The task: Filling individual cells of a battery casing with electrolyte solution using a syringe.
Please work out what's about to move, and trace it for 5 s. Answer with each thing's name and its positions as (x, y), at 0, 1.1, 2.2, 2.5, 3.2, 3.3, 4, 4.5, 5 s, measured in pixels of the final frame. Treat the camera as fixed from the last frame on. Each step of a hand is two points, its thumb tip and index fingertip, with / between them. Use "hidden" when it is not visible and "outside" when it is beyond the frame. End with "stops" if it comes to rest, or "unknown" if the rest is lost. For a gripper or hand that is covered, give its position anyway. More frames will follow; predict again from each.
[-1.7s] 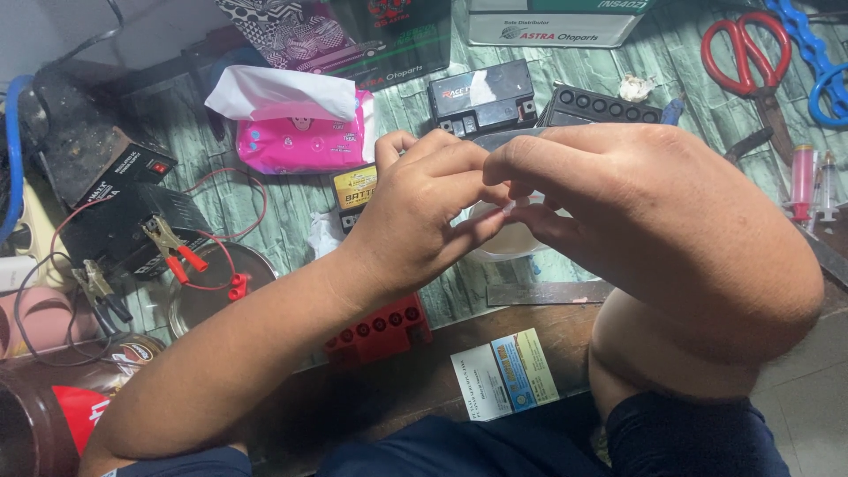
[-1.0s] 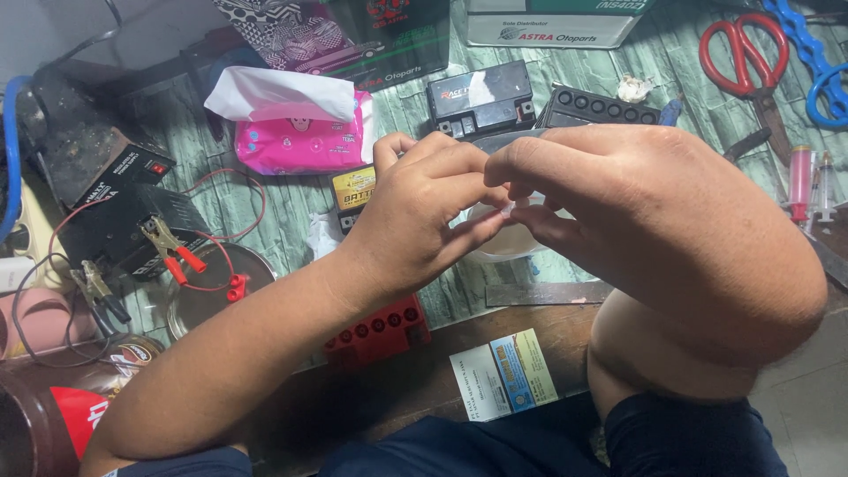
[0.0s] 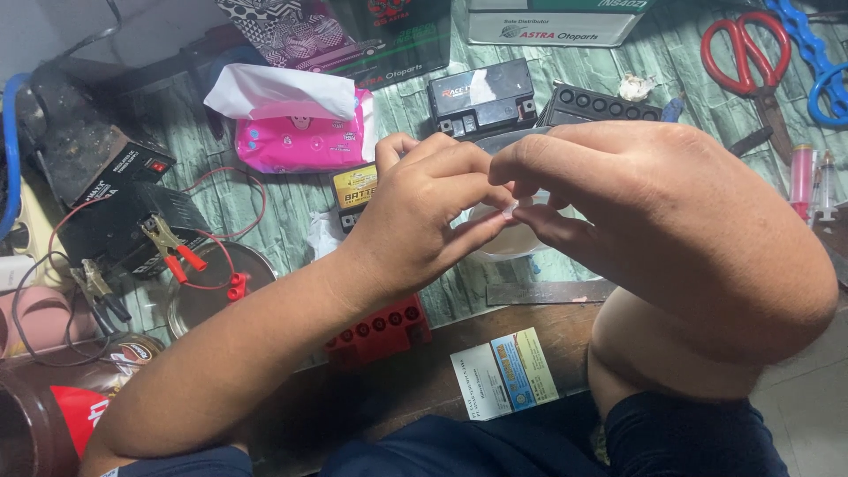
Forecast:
right hand: (508, 204)/(532, 193) (503, 203)/(525, 188) (516, 208)/(516, 183) (515, 208)/(516, 181) (521, 206)/(518, 186) (521, 206)/(517, 186) (516, 207)/(526, 187) (525, 204)/(523, 190) (530, 196)/(531, 189)

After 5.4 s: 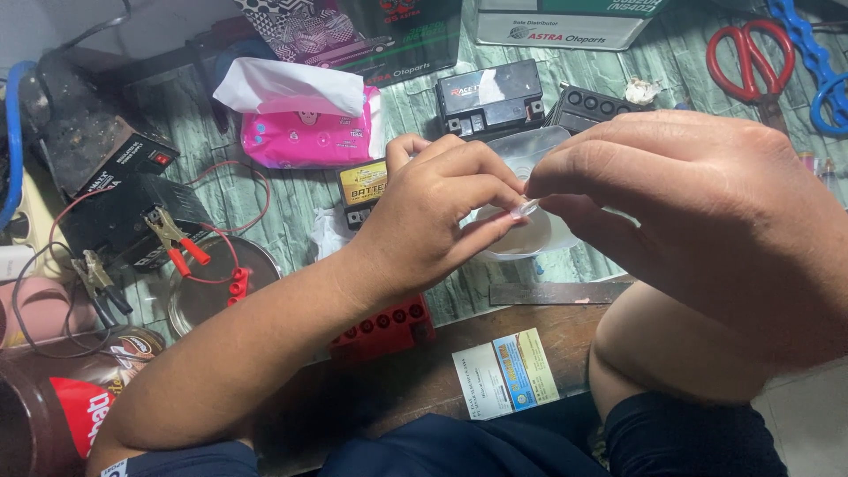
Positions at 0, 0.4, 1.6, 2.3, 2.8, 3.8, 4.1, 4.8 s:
right hand: (549, 194)/(547, 188) (540, 197)/(548, 186) (530, 198)/(562, 189) (531, 200)/(562, 187) (533, 207)/(561, 182) (556, 201)/(564, 204) (566, 201)/(568, 210) (570, 204)/(572, 214)

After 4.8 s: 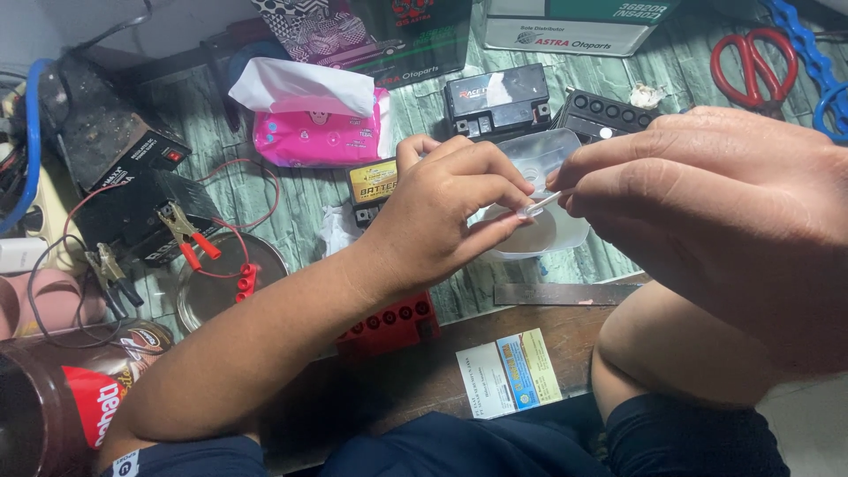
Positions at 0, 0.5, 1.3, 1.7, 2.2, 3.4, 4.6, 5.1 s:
thin syringe with white plunger: (541, 204) (537, 201) (476, 376) (311, 440) (281, 369) (279, 363) (422, 316) (447, 329)
left hand: (528, 216)/(524, 215) (532, 214)/(532, 208) (474, 360)/(460, 349) (339, 407)/(315, 400) (290, 383)/(287, 355) (316, 339)/(324, 320) (390, 354)/(356, 290) (393, 356)/(353, 297)
right hand: (579, 199)/(580, 209) (542, 187)/(551, 195) (484, 342)/outside (318, 400)/outside (310, 366)/(239, 377) (329, 335)/(262, 355) (463, 300)/(451, 341) (467, 306)/(469, 316)

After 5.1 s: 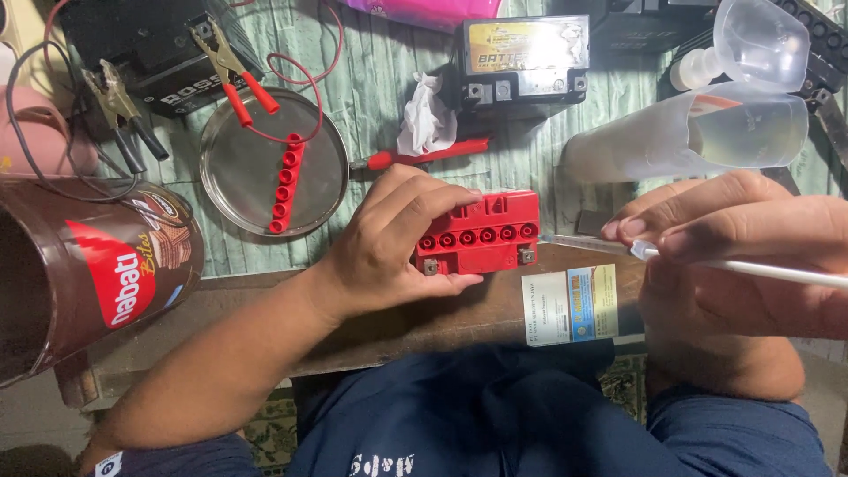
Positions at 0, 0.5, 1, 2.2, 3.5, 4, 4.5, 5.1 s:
thin syringe with white plunger: (644, 250) (637, 264) (616, 269) (582, 264) (560, 267) (549, 259) (560, 249) (562, 236)
left hand: (487, 273)/(469, 196) (488, 278)/(472, 204) (487, 275)/(473, 204) (482, 278)/(465, 177) (482, 276)/(467, 182) (483, 278)/(468, 180) stops
right hand: (658, 226)/(735, 236) (640, 245)/(655, 265) (625, 257)/(660, 306) (605, 257)/(727, 328) (673, 309)/(566, 257) (588, 276)/(560, 256) (555, 257)/(654, 275) (625, 254)/(619, 233)

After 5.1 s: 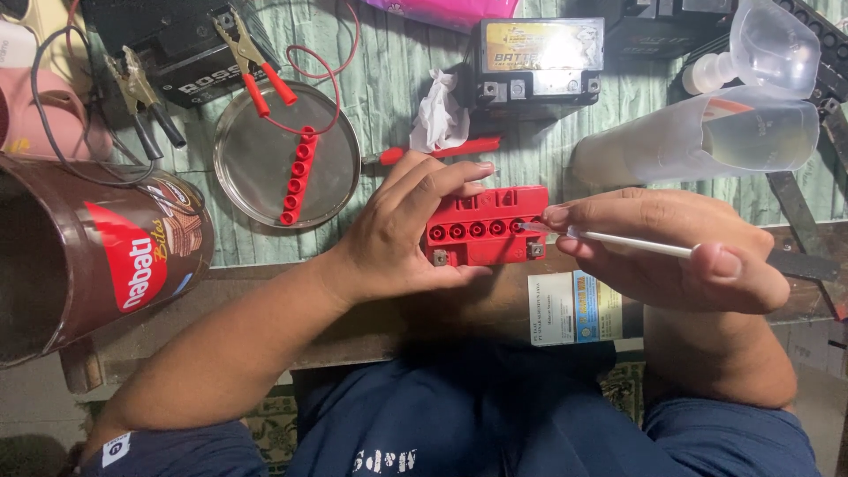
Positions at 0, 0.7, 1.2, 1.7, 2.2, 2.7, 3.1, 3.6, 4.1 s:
right hand: (637, 251)/(630, 231) (562, 232)/(699, 241) (565, 226)/(690, 237) (569, 226)/(679, 236) (567, 225)/(657, 224) (570, 234)/(646, 230) (570, 234)/(638, 230) (569, 236)/(632, 229) (568, 231)/(620, 227)

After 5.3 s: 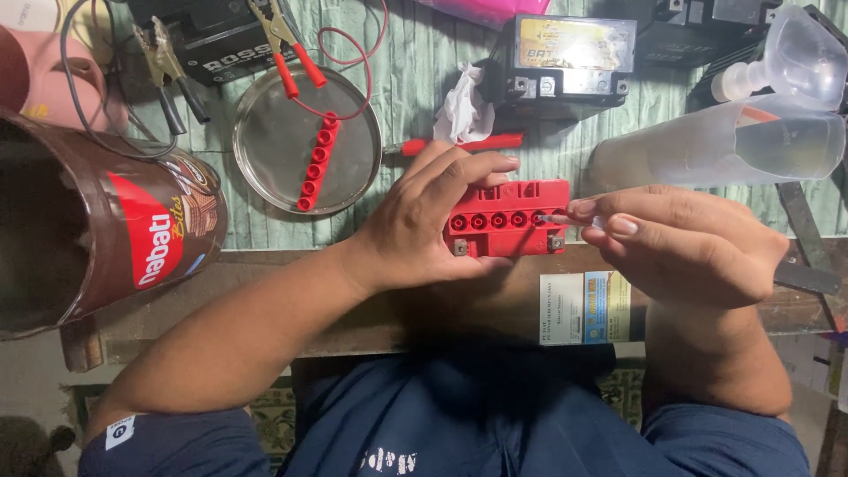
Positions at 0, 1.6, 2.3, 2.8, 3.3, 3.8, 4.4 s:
thin syringe with white plunger: (583, 221) outside outside outside outside stops
left hand: (510, 264)/(506, 166) (523, 280)/(510, 210) outside outside outside outside outside
right hand: (588, 227)/(617, 228) outside outside (830, 149)/outside (813, 152)/outside (804, 145)/outside (810, 144)/outside

